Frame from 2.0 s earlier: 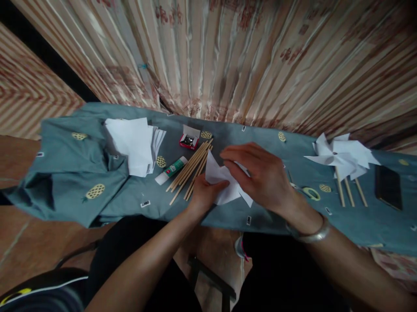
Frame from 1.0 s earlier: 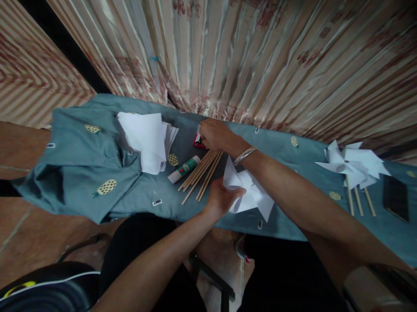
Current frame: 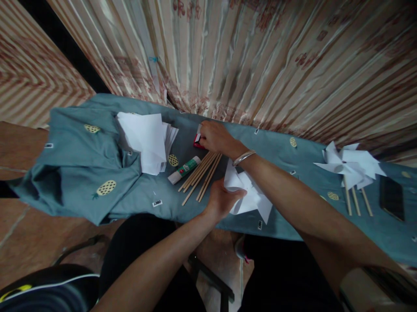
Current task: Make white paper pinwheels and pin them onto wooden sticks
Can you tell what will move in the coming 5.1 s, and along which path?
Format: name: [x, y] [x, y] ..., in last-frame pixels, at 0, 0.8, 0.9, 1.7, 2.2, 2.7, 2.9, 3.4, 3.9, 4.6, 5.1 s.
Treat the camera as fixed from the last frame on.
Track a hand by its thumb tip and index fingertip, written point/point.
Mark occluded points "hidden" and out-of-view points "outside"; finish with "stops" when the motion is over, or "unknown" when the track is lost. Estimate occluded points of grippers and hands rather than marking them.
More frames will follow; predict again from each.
white paper pinwheel: [248, 192] [244, 180] [244, 178] [251, 176] [260, 182] [268, 188] [267, 189] [266, 189] [267, 190] [268, 193] [267, 195]
left hand: [247, 193]/[244, 187] [245, 183]/[237, 179] [246, 181]/[238, 177] [253, 179]/[246, 172] [263, 186]/[255, 177] [269, 192]/[266, 183] [270, 193]/[266, 185] [268, 194]/[265, 187] [270, 196]/[268, 180] [270, 197]/[263, 181] [269, 198]/[262, 183]
right hand: [203, 138]/[203, 140] [275, 199]/[273, 202] [273, 199]/[271, 202] [276, 199]/[267, 196] [275, 197]/[273, 197] [273, 196]/[271, 196] [273, 197]/[271, 196] [272, 197]/[271, 197] [271, 196]/[270, 197] [272, 197]/[297, 175] [272, 198]/[291, 175]

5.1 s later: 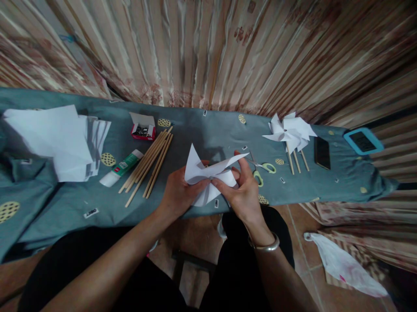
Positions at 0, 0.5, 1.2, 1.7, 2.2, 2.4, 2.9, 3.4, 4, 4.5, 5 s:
white paper pinwheel: [211, 177] [210, 177] [209, 178] [209, 179] [209, 179] [210, 177] [210, 180] [212, 182] [229, 178] [229, 179] [235, 177]
silver thumbtack: hidden hidden hidden hidden hidden hidden [211, 180] [213, 182] [230, 179] [230, 180] [237, 178]
left hand: [210, 180]/[207, 166] [209, 180]/[209, 172] [209, 181]/[209, 175] [210, 181]/[209, 175] [210, 181]/[208, 176] [210, 180]/[208, 175] [213, 184]/[208, 180] [214, 191]/[211, 184] [160, 153]/[166, 154] [163, 162]/[164, 162] [175, 170]/[178, 172]
right hand: [212, 179]/[232, 152] [212, 177]/[233, 153] [212, 178]/[227, 157] [212, 178]/[225, 159] [212, 179]/[223, 162] [211, 178]/[223, 162] [212, 178]/[221, 167] [214, 181]/[222, 165] [231, 178]/[237, 169] [231, 178]/[238, 171] [238, 177]/[243, 169]

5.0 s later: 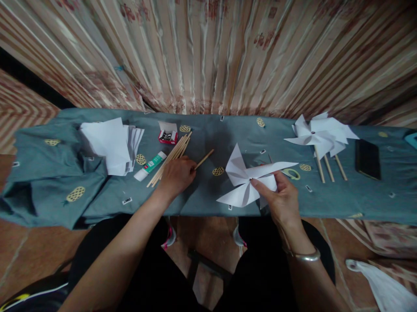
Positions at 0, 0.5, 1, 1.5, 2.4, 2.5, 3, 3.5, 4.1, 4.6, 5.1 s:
white paper pinwheel: [250, 179] [273, 177] [272, 177] [264, 180] [251, 194] [255, 193] [260, 199] [260, 209] [264, 204] [268, 204] [258, 181]
wooden stick: [197, 166] [216, 167] [218, 167] [210, 183] [232, 182] [239, 180] [243, 184] [231, 183] [248, 187] [252, 190] hidden
silver thumbtack: [251, 180] [274, 177] [273, 178] [266, 181] hidden hidden hidden hidden hidden hidden hidden
left hand: [193, 170]/[195, 172] [218, 172]/[217, 171] [225, 170]/[222, 171] [219, 177]/[219, 174] [236, 191]/[232, 190] [237, 193]/[232, 192] [236, 196]/[230, 194] [234, 185]/[231, 187] [241, 197]/[231, 198] [236, 199]/[231, 197] [230, 193]/[234, 191]
right hand: [251, 179]/[259, 172] [275, 178]/[278, 173] [274, 178]/[278, 173] [267, 181]/[271, 176] [264, 197]/[262, 187] [266, 197]/[272, 185] [269, 202]/[270, 187] [273, 214]/[265, 195] [273, 208]/[285, 191] [279, 217]/[276, 192] [264, 182]/[270, 178]

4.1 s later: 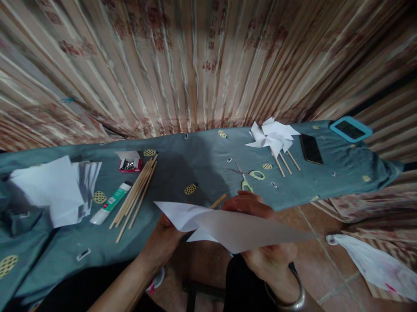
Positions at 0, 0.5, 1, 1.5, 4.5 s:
white paper pinwheel: [220, 225] [224, 224] [220, 197] [215, 197] [209, 240]
wooden stick: [212, 206] [218, 207] hidden hidden [159, 223]
left hand: [204, 220]/[200, 221] [203, 221]/[200, 219] [199, 216]/[202, 212] [193, 212]/[198, 208] [186, 224]/[194, 216]
right hand: [232, 225]/[232, 209] [235, 235]/[230, 209] [224, 198]/[230, 192] [218, 196]/[216, 189] [211, 235]/[201, 217]

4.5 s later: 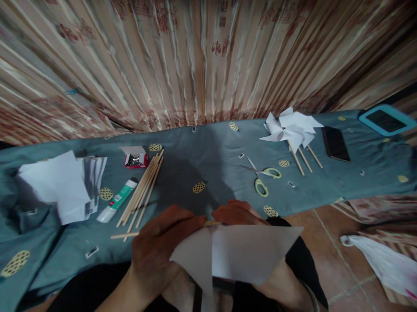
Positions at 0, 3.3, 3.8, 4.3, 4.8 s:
white paper pinwheel: [225, 253] [223, 248] [213, 220] [181, 169] [187, 170]
wooden stick: [166, 230] [159, 230] [163, 220] [168, 216] [183, 214]
left hand: [198, 234]/[206, 223] [193, 235]/[200, 223] [194, 209]/[195, 208] [182, 174]/[179, 169] [190, 175]/[188, 167]

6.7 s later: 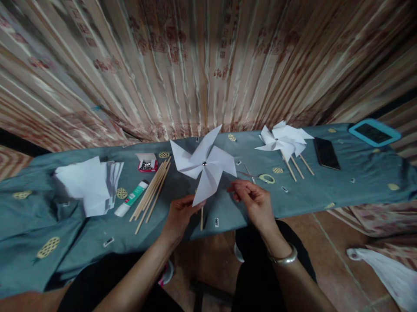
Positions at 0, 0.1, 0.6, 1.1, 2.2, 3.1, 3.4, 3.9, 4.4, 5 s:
white paper pinwheel: [205, 164] [206, 164] [210, 165] [208, 164] [208, 164] [220, 171] [223, 171] [234, 175] [232, 176] [231, 177]
wooden stick: [203, 199] [204, 200] [206, 202] [207, 197] [208, 198] [214, 205] [213, 205] [216, 198] [212, 198] [208, 190]
silver thumbtack: [205, 164] [206, 164] [210, 165] [208, 164] [208, 164] [220, 171] [223, 171] hidden hidden [233, 174]
left hand: [210, 203]/[206, 204] [211, 203]/[206, 206] [211, 202]/[208, 207] [212, 201]/[210, 198] [212, 203]/[211, 205] [217, 210]/[215, 213] [215, 210]/[214, 209] [212, 209]/[213, 209] [210, 207]/[211, 203] [199, 198]/[205, 196]
right hand: [234, 185]/[230, 184] [242, 180]/[240, 176] [237, 180]/[238, 171] [226, 188]/[227, 191] [238, 184]/[228, 189] [229, 183]/[231, 191] [233, 183]/[229, 180] [232, 178]/[232, 178] [234, 177]/[232, 175] [233, 176]/[232, 172]

